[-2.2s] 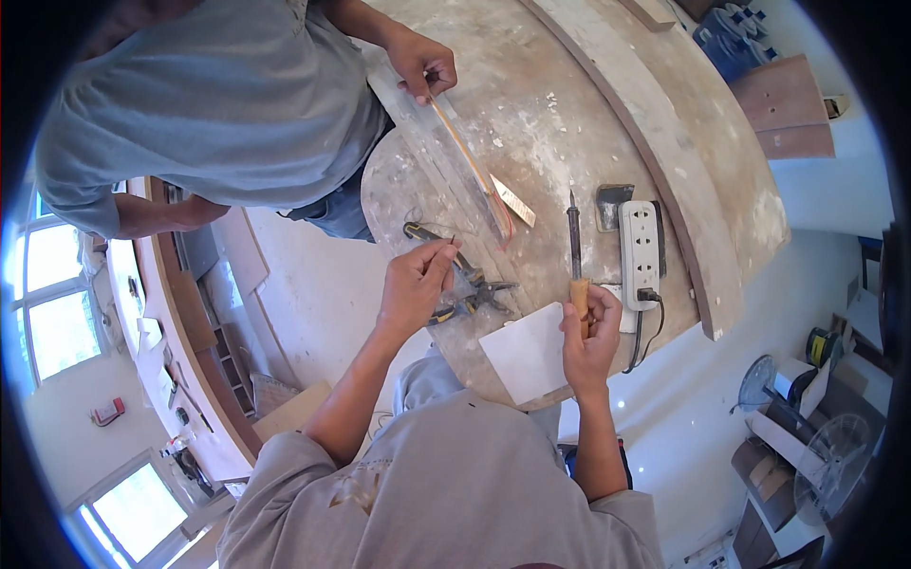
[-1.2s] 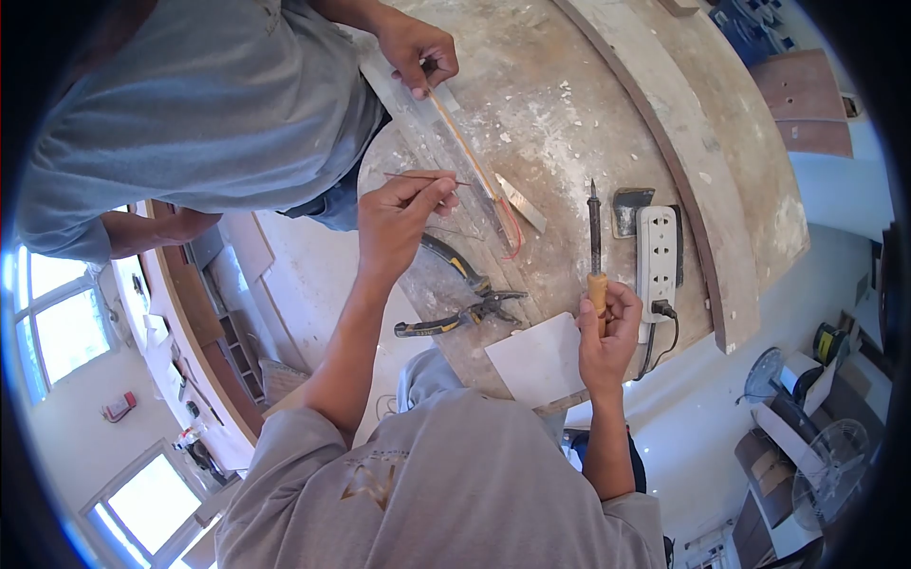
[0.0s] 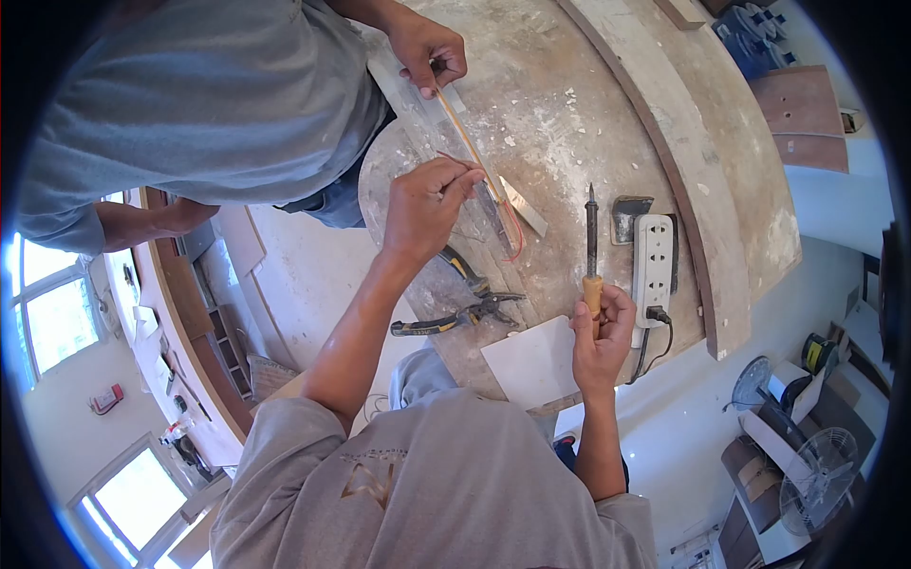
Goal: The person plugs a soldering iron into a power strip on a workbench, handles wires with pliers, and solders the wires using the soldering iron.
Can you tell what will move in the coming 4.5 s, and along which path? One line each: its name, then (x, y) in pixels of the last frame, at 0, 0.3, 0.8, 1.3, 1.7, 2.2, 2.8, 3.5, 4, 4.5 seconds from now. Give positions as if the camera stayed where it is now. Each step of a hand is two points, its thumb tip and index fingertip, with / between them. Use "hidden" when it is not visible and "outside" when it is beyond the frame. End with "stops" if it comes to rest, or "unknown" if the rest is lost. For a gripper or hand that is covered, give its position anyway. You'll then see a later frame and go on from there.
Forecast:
soldering iron with wooden handle: (592, 275) (592, 275) (592, 275) (592, 275) (592, 276) (589, 284) (590, 286) (594, 283) (580, 268) (576, 266)
short thin dark red wire: (460, 162) (456, 162) (452, 162) (457, 163) (451, 162) (459, 247) (483, 259) hidden hidden hidden
left hand: (475, 175)/(475, 175) (472, 174)/(471, 175) (471, 174)/(472, 171) (472, 178)/(473, 176) (471, 173)/(471, 173) (459, 252)/(450, 260) (476, 278)/(488, 258) (486, 258)/(489, 240) (518, 240)/(502, 242) (516, 235)/(503, 240)

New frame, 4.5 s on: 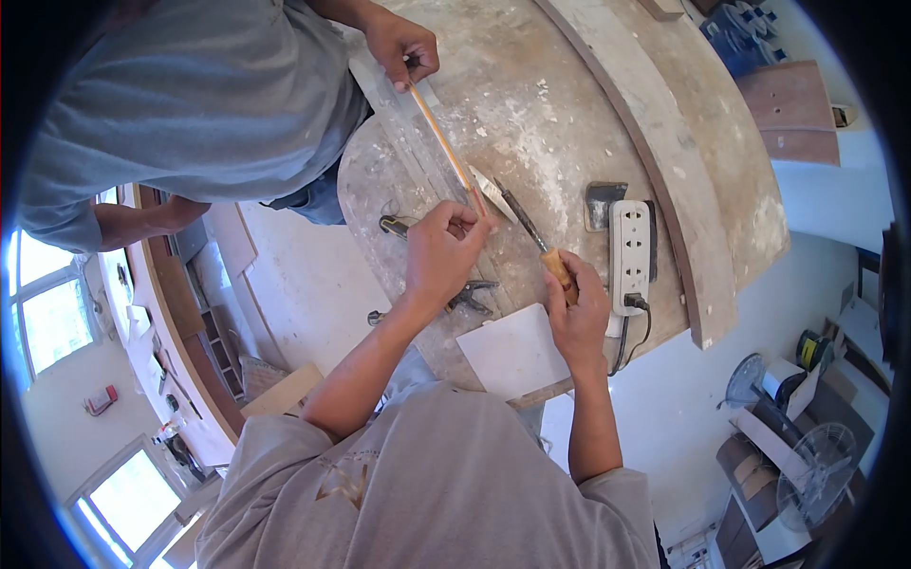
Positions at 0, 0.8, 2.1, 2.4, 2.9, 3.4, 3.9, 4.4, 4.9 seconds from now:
soldering iron with wooden handle: (547, 250) (547, 245) (553, 230) stops
right hand: (550, 276)/(562, 256) (556, 272)/(563, 250) (568, 252)/(568, 228) stops

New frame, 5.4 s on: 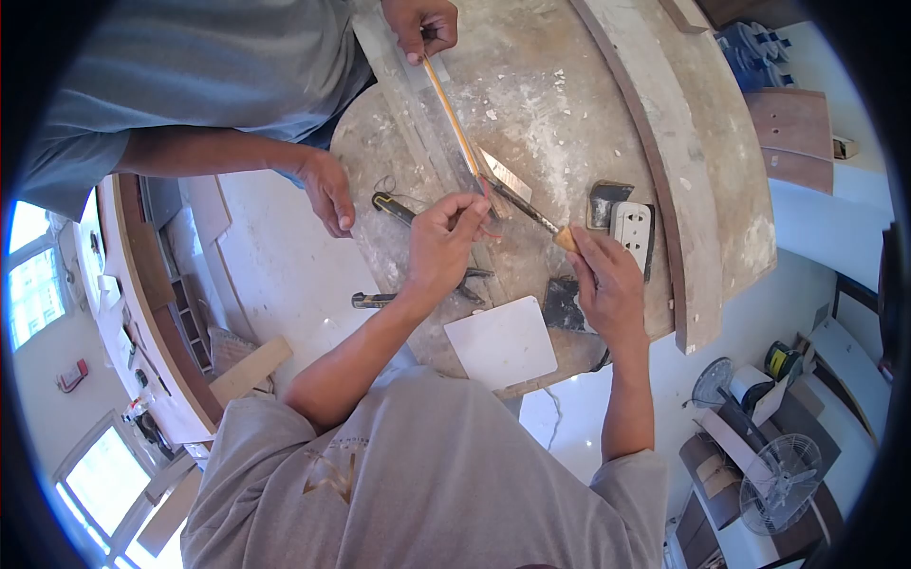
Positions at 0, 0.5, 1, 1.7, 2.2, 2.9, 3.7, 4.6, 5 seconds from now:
soldering iron with wooden handle: (558, 233) (556, 236) (556, 234) (557, 231) (556, 230) (583, 257) (603, 293) (559, 370) (566, 337)
bent red wire: (484, 208) (481, 211) (482, 210) (482, 209) (495, 210) (463, 235) (502, 281) (478, 325) (480, 304)
left hand: (483, 203)/(487, 206) (479, 203)/(486, 207) (481, 205)/(487, 209) (482, 206)/(488, 210) (486, 211)/(491, 213) (448, 242)/(451, 237) (491, 285)/(492, 282) (470, 327)/(468, 330) (466, 309)/(461, 315)
right hand: (572, 256)/(572, 226) (567, 261)/(568, 232) (567, 257)/(569, 228) (568, 253)/(569, 225) (571, 251)/(569, 223) (567, 285)/(582, 261) (567, 312)/(580, 288) (535, 377)/(547, 367) (526, 340)/(538, 330)

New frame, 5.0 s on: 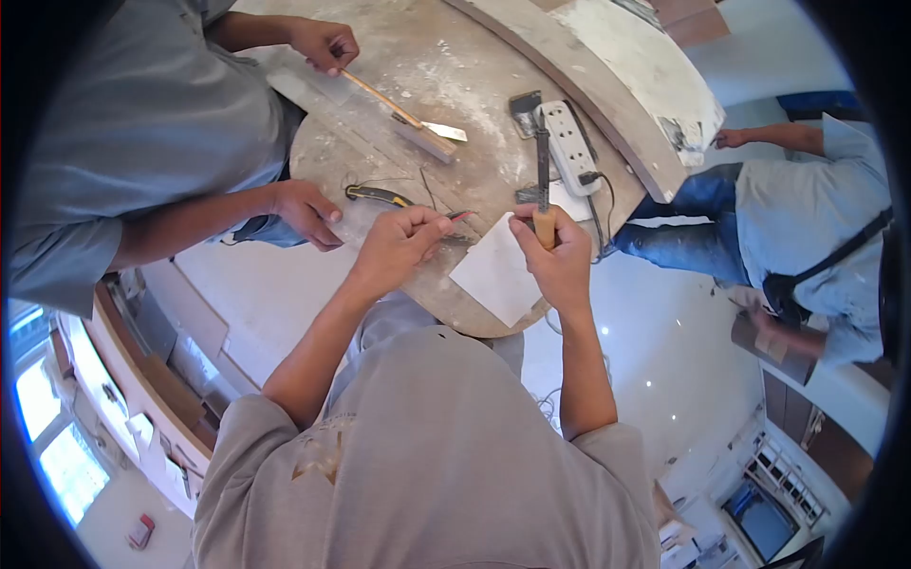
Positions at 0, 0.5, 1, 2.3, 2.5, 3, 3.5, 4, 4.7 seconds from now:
soldering iron with wooden handle: (544, 209) (540, 221) (530, 254) (556, 270) (547, 258) (523, 215) (537, 190) (521, 194) (546, 194)
bent red wire: (460, 215) (480, 229) (386, 202) (485, 249) (500, 256) (474, 242) (458, 209) (469, 207) (457, 209)
left hand: (450, 221)/(451, 234) (466, 231)/(468, 248) (384, 203)/(387, 207) (476, 255)/(475, 264) (493, 265)/(492, 273) (462, 247)/(463, 251) (447, 215)/(444, 213) (452, 215)/(449, 211) (446, 211)/(442, 211)
right hand: (514, 228)/(519, 217) (505, 238)/(513, 222) (514, 269)/(524, 258) (535, 283)/(541, 276) (519, 273)/(526, 266) (489, 233)/(501, 228) (495, 211)/(516, 196) (484, 209)/(499, 195) (505, 205)/(517, 194)

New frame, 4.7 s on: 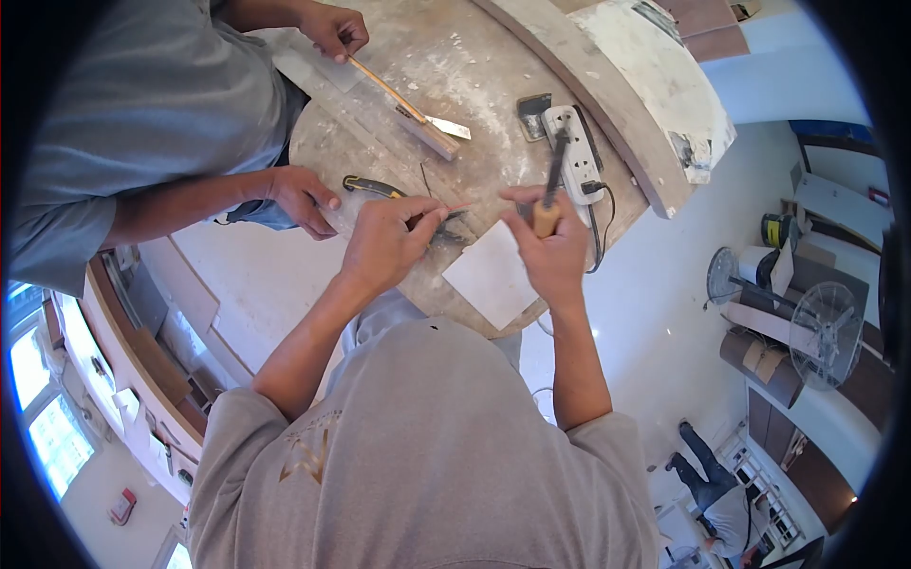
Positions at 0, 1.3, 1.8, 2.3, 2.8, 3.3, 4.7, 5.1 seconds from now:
soldering iron with wooden handle: (548, 203) (506, 191) (490, 174) (489, 172) (485, 175) (500, 191) (476, 219) (477, 220)
bent red wire: (455, 212) (464, 207) (441, 204) (431, 221) (428, 224) (422, 168) (424, 149) (425, 148)
left hand: (444, 213)/(440, 212) (456, 207)/(458, 217) (437, 199)/(439, 203) (434, 200)/(433, 202) (437, 199)/(435, 203) (412, 178)/(411, 175) (411, 163)/(414, 151) (413, 165)/(417, 153)
right hand: (506, 212)/(518, 201) (471, 202)/(471, 201) (452, 189)/(454, 192) (451, 185)/(451, 188) (448, 188)/(448, 189) (489, 205)/(488, 197) (471, 231)/(473, 217) (475, 233)/(475, 223)

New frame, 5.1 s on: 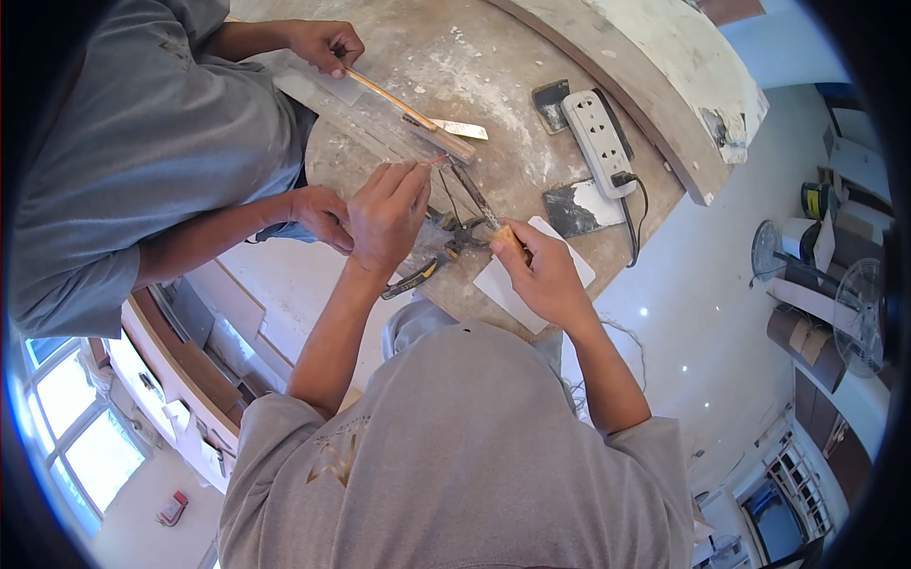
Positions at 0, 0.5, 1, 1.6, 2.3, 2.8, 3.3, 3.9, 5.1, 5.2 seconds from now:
left hand: (425, 179)/(426, 167) (424, 180)/(428, 168) (433, 169)/(434, 158) (436, 166)/(439, 156) (435, 168)/(438, 156) (433, 168)/(437, 158) (434, 168)/(436, 157) (436, 167)/(440, 153) (434, 159)/(436, 152) (434, 159)/(435, 152)

